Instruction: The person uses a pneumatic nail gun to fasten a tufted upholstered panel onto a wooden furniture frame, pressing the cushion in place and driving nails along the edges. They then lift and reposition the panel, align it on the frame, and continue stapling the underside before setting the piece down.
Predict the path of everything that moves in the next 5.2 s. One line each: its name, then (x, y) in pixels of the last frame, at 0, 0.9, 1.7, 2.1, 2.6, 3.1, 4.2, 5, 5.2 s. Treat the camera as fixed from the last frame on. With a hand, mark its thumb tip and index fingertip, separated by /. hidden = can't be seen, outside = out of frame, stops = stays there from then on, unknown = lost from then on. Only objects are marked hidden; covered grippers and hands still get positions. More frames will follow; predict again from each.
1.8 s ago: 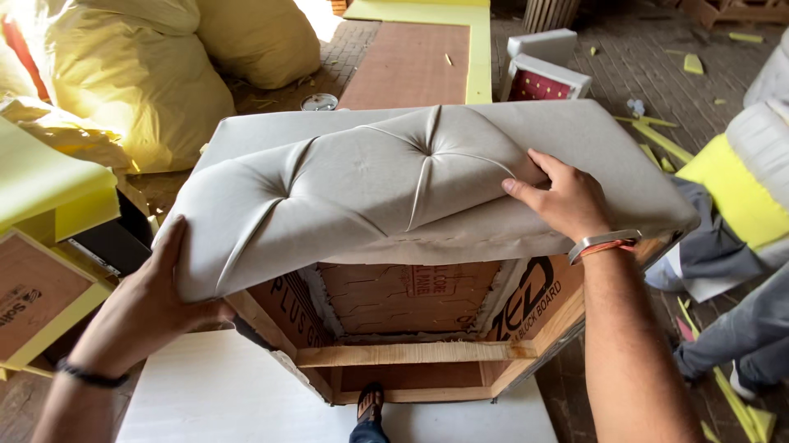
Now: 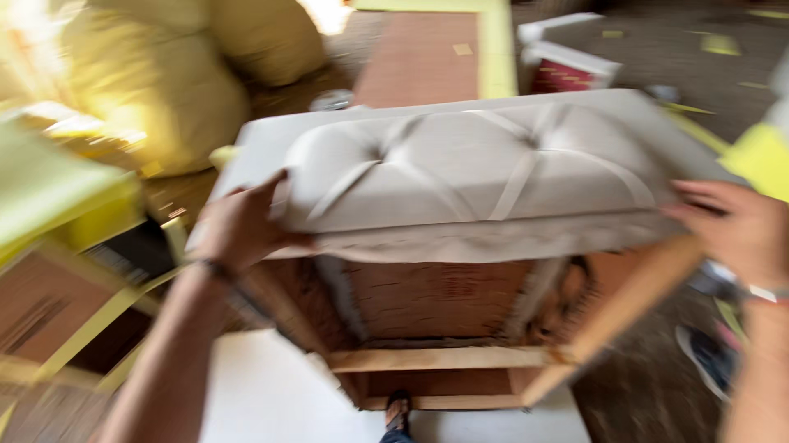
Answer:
tufted light grey upholstered panel: (469, 166) (469, 151) (455, 169) (470, 164) (475, 163) (470, 162) (432, 174) hidden hidden
left hand: (316, 250)/(286, 171) (287, 232)/(284, 190) (253, 249)/(253, 200) (268, 249)/(266, 198) (275, 245)/(273, 193) (279, 255)/(268, 187) (505, 218)/(525, 175) unknown
right hand: (661, 216)/(673, 189) (636, 221)/(666, 153) (634, 239)/(680, 174) (635, 215)/(687, 171) (626, 218)/(670, 173) (624, 209)/(667, 165) (619, 229)/(667, 186) outside outside

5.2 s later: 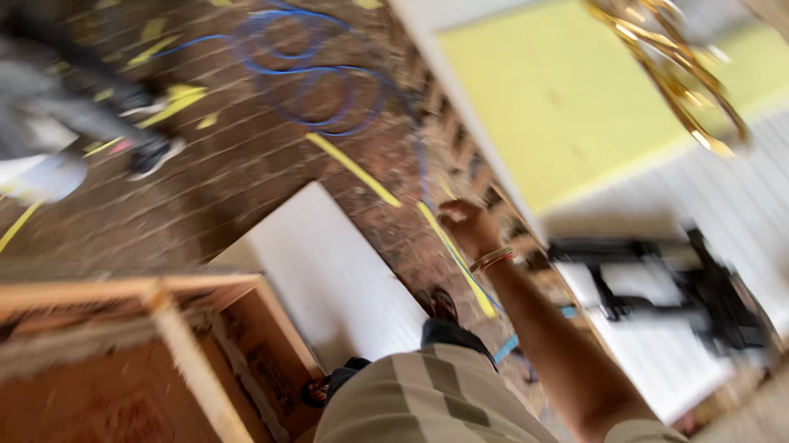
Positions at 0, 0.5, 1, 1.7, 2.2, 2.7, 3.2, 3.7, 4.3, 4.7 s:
black pneumatic nail gun: (672, 283) (682, 291) (622, 276) (202, 279) (120, 377) (92, 411) (104, 388) (139, 412) outside outside
right hand: (440, 217)/(443, 204) (696, 319)/(686, 321) (661, 298)/(635, 312) (235, 266)/(220, 270) (109, 331)/(105, 380) (60, 373)/(47, 422) (40, 366)/(42, 399) (81, 392)/(83, 434) outside outside

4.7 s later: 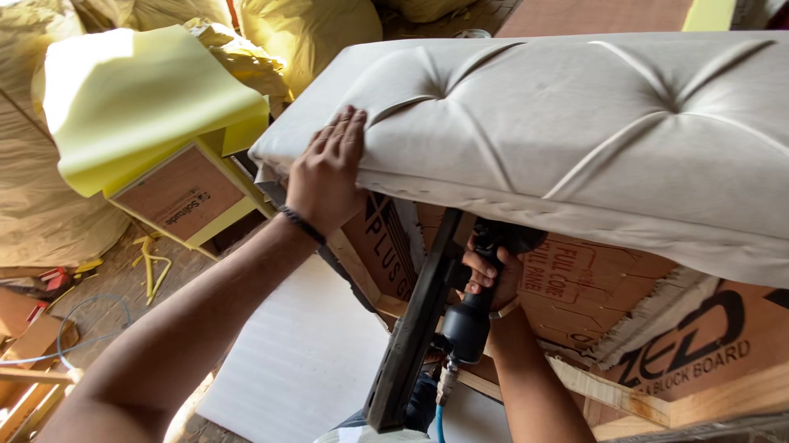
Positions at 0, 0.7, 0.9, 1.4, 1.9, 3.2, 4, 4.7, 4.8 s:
tufted light grey upholstered panel: (555, 121) (551, 118) (556, 124) (587, 163) (578, 170) (535, 157) (525, 159) stops
black pneumatic nail gun: (454, 308) (418, 279) (415, 290) (402, 291) (403, 304) (516, 310) (523, 321) (525, 327) (526, 330)
left hand: (353, 179)/(357, 119) (355, 149)/(387, 105) (365, 141)/(387, 118) (445, 65)/(432, 83) (444, 66)/(424, 94) (517, 64)/(535, 72) (746, 81)/(712, 109) (742, 81)/(718, 103) (749, 80)/(728, 102)
right hand: (506, 256)/(475, 249) (459, 226)/(433, 222) (465, 230)/(437, 226) (475, 224)/(450, 216) (470, 221)/(445, 213) (626, 244)/(598, 223) (668, 273)/(640, 249) (646, 273)/(617, 251) (642, 279)/(613, 257)

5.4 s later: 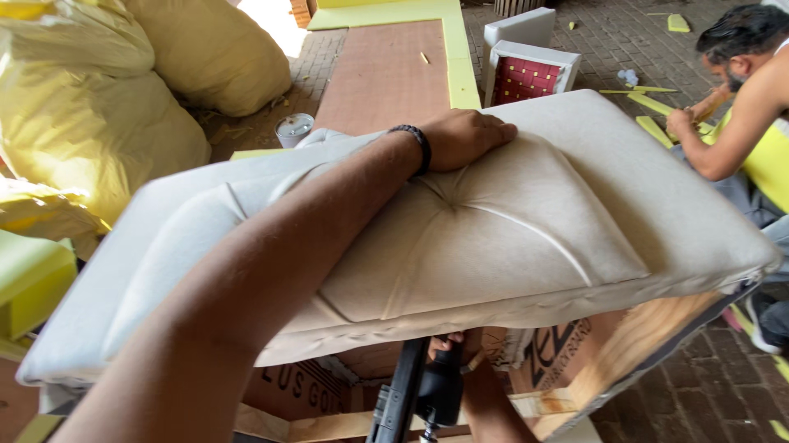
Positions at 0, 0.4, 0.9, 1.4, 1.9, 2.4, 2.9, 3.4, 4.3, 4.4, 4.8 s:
tufted light grey upholstered panel: (382, 228) (402, 227) (426, 220) (425, 222) (414, 227) (407, 230) (420, 225) (393, 214) (345, 232) stops
black pneumatic nail gun: (422, 381) (408, 394) (373, 397) (338, 409) (331, 418) (327, 421) (404, 406) (404, 396) outside outside outside
left hand: (508, 132)/(505, 133) (314, 179)/(317, 175) (332, 164)/(337, 162) (254, 177)/(269, 175) (248, 173)/(271, 173) (251, 185)/(270, 177) (247, 188)/(260, 177) (231, 180)/(237, 176) outside outside outside/(578, 432)
right hand: (476, 316)/(449, 309) (437, 303)/(409, 301) (411, 299)/(383, 299) (377, 298)/(349, 300) (371, 317)/(344, 321) (365, 304)/(338, 308) (444, 306)/(416, 304) (458, 342)/(423, 333) outside outside outside

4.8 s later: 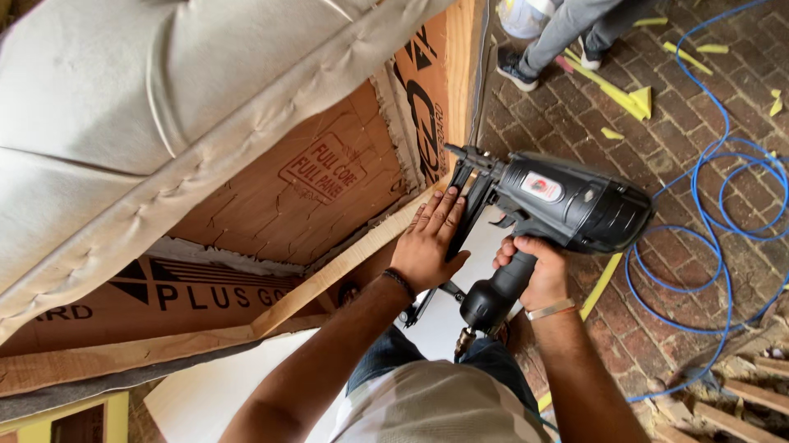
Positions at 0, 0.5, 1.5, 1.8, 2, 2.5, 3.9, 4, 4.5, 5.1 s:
tufted light grey upholstered panel: (111, 86) (111, 86) (111, 86) (111, 86) (111, 86) (111, 86) (200, 99) (207, 97) (230, 107) (213, 99)
black pneumatic nail gun: (518, 221) (531, 222) (520, 240) (499, 238) (492, 242) (489, 239) (321, 233) (313, 246) (328, 243) (355, 216)
left hand: (468, 252)/(460, 196) (421, 318)/(418, 306) (410, 321)/(416, 320) (414, 299)/(426, 298) (427, 254)/(443, 257) (433, 251)/(447, 244) (120, 4)/(121, 50) (129, 0)/(126, 48) (136, 10)/(121, 37) (148, 31)/(154, 17)
right hand: (522, 239)/(516, 241) (541, 239)/(537, 238) (528, 247)/(520, 243) (515, 250)/(506, 247) (507, 253)/(496, 248) (509, 253)/(493, 238) (340, 157)/(317, 162) (325, 155)/(313, 164) (351, 148)/(340, 167) (379, 122)/(372, 138)

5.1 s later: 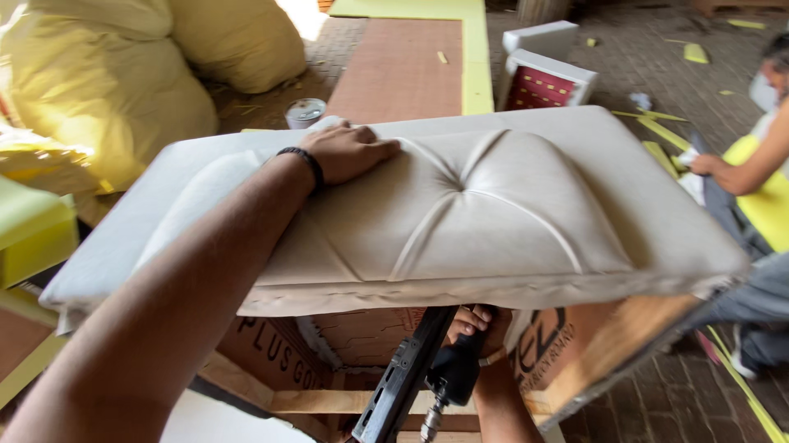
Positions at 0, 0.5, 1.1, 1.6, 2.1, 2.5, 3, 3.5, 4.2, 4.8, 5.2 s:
tufted light grey upholstered panel: (388, 207) (429, 204) (433, 216) (417, 217) (375, 211) (429, 172) hidden hidden hidden hidden hidden
black pneumatic nail gun: (429, 363) (328, 381) (334, 388) (387, 387) (438, 418) outside outside outside outside outside outside
left hand: (389, 155)/(395, 146) (272, 142)/(277, 159) (272, 144)/(284, 155) (275, 151)/(275, 149) (321, 354)/(342, 284) outside outside outside outside outside outside
right hand: (502, 296)/(488, 307) (377, 293)/(354, 305) (389, 293)/(366, 301) (451, 307)/(424, 308) (481, 424)/(457, 397) outside outside outside outside outside outside

